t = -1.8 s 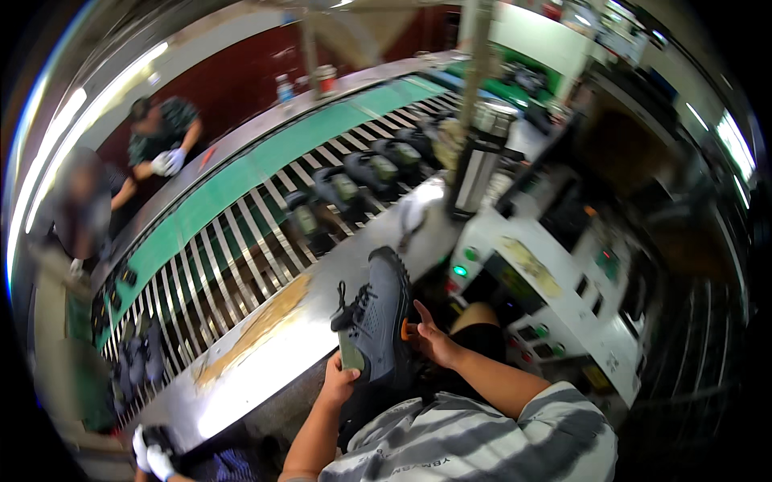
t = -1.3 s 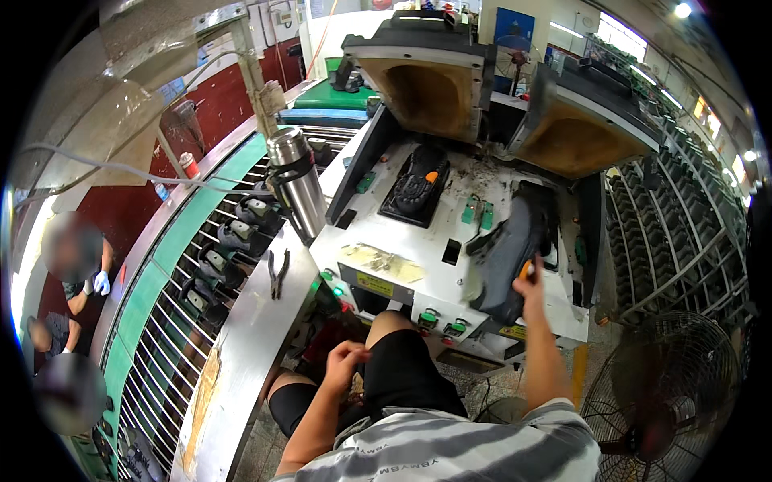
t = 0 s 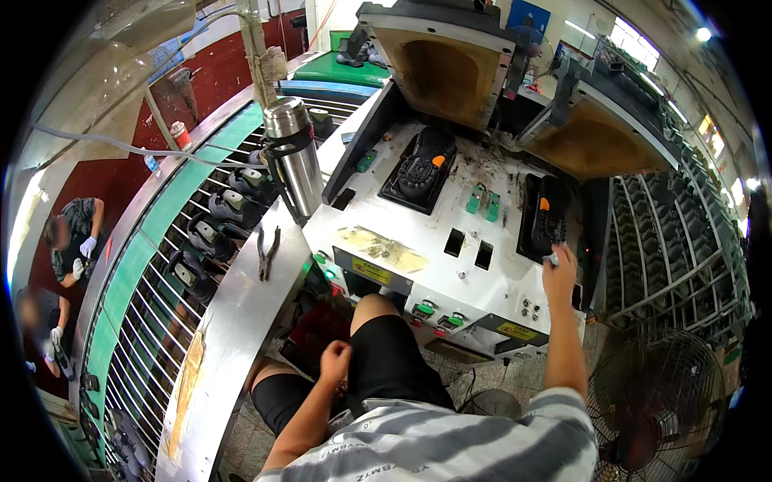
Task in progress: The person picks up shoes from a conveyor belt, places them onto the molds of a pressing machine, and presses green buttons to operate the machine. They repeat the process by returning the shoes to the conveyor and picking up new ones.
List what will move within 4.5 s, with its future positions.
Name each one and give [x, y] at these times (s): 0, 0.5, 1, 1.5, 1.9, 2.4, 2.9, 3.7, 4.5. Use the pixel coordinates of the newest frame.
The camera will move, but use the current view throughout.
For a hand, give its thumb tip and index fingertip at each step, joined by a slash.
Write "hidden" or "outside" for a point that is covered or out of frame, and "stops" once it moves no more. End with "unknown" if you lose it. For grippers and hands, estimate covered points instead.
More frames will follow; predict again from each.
gray shoe with black and orange sole: [425, 165] [425, 165] [424, 172] [439, 156] [448, 194] [213, 316] [158, 320] [180, 306] [180, 306]
left hand: [350, 348]/[351, 349] [439, 326]/[441, 330] [236, 372]/[239, 375] [232, 387]/[236, 388] [240, 372]/[244, 370] [205, 365]/[214, 338] [159, 330]/[152, 326] [160, 361]/[158, 370] [128, 362]/[140, 392]
right hand: [554, 262]/[562, 251] [533, 358]/[536, 361] [421, 191]/[440, 170] [423, 155]/[459, 151] [412, 206]/[441, 196] [266, 313]/[260, 294] [332, 241]/[316, 229] [251, 335]/[238, 320] [228, 371]/[219, 357]

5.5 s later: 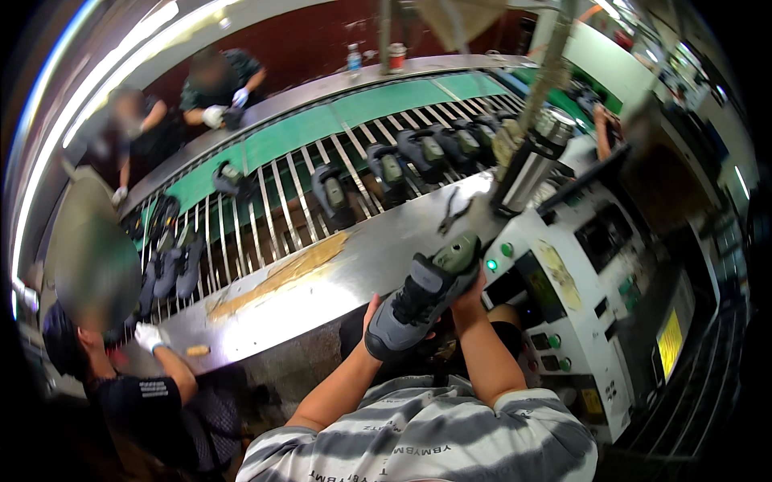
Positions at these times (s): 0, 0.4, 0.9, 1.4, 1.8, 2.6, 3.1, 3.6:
gray shoe with black and orange sole: [420, 299] [482, 347] [530, 321] [619, 238] [607, 230] [605, 229] [607, 230] [611, 232]
left hand: [377, 291]/[421, 288] [435, 304]/[447, 302] [444, 249]/[444, 257] [399, 257]/[395, 264] [399, 258]/[394, 265] [398, 257]/[394, 263] [397, 256]/[393, 263] [489, 247]/[487, 248]
right hand: [479, 257]/[459, 243] [544, 325]/[529, 315] [552, 322]/[534, 303] [622, 217]/[645, 228] [602, 216]/[627, 219] [602, 226]/[621, 223] [597, 241]/[613, 238] [637, 349]/[639, 351]

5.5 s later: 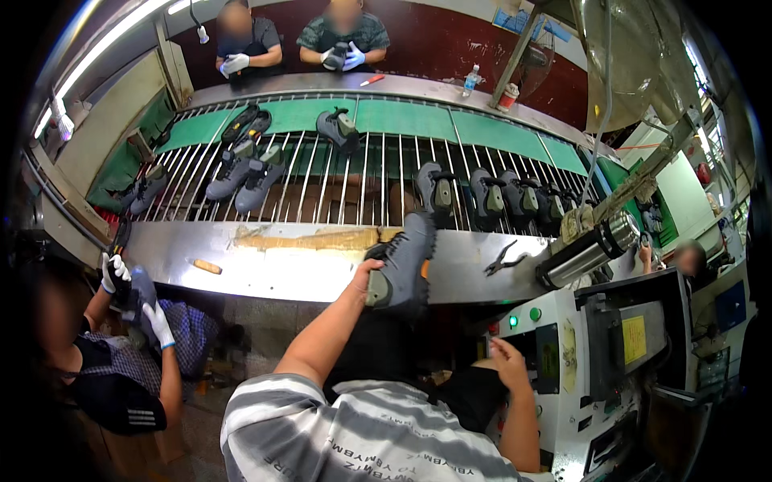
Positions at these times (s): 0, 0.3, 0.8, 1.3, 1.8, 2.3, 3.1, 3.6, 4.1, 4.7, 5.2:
gray shoe with black and orange sole: [404, 265] [385, 187] [393, 186] [403, 190] stops
gray shoe with black and orange sole: [338, 130] [338, 130] [338, 130] [337, 120] [335, 132] [322, 196] [546, 422] [634, 453] [625, 452] [621, 455] hidden
left hand: [382, 260]/[398, 262] [384, 180]/[383, 181] [404, 184]/[384, 179] [364, 125]/[337, 120] [349, 133]/[329, 125] [306, 219]/[306, 205] [488, 410]/[510, 397] [428, 340]/[431, 341] [464, 381]/[463, 381] [492, 403]/[489, 408] [392, 316]/[392, 325]
right hand: [490, 350]/[492, 339] [436, 301]/[444, 287] [424, 264]/[436, 247] [423, 263]/[436, 247] [421, 263]/[433, 247] [420, 260]/[433, 245] [541, 438]/[553, 418] [634, 448]/[649, 456] [607, 458]/[611, 463] outside unknown

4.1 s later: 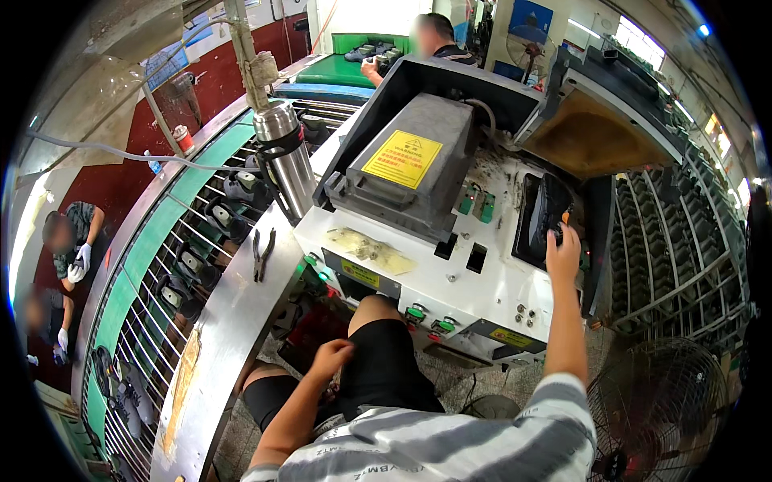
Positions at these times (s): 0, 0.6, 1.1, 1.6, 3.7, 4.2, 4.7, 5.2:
gray shoe with black and orange sole: hidden hidden hidden hidden [171, 292] [171, 292] [189, 265] [197, 328]
left hand: [350, 349]/[353, 349] [386, 338]/[393, 341] [256, 376]/[263, 380] [259, 372]/[266, 376] [275, 353]/[280, 357] [213, 285]/[210, 282] [196, 253]/[189, 244] [155, 335]/[149, 329]
right hand: [551, 236]/[563, 232] [518, 354]/[512, 360] unknown

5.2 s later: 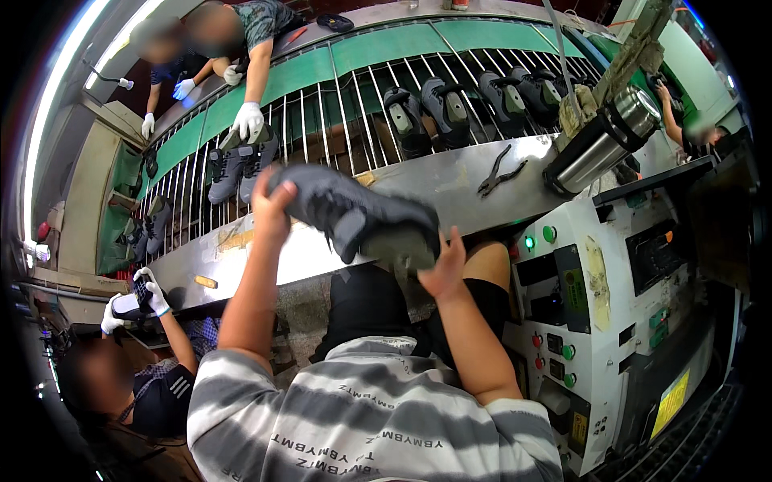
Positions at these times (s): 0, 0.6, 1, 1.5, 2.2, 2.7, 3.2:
gray shoe with black and orange sole: [657, 249] [657, 249] [657, 249] [657, 249] [572, 184] [327, 133] [347, 137]
gray shoe with black and orange sole: [358, 217] [417, 232] [412, 223] stops
left hand: [291, 186]/[284, 166] [397, 160]/[397, 158] [347, 235]/[349, 239] [360, 248]/[358, 249] [406, 221]/[425, 198] [312, 141]/[313, 133] [353, 156]/[334, 143]
right hand: [455, 231]/[427, 221] [461, 241]/[453, 237] [604, 262]/[616, 256] [662, 234]/[677, 264] [539, 214]/[547, 200] [423, 248]/[451, 219] [422, 250]/[438, 219]

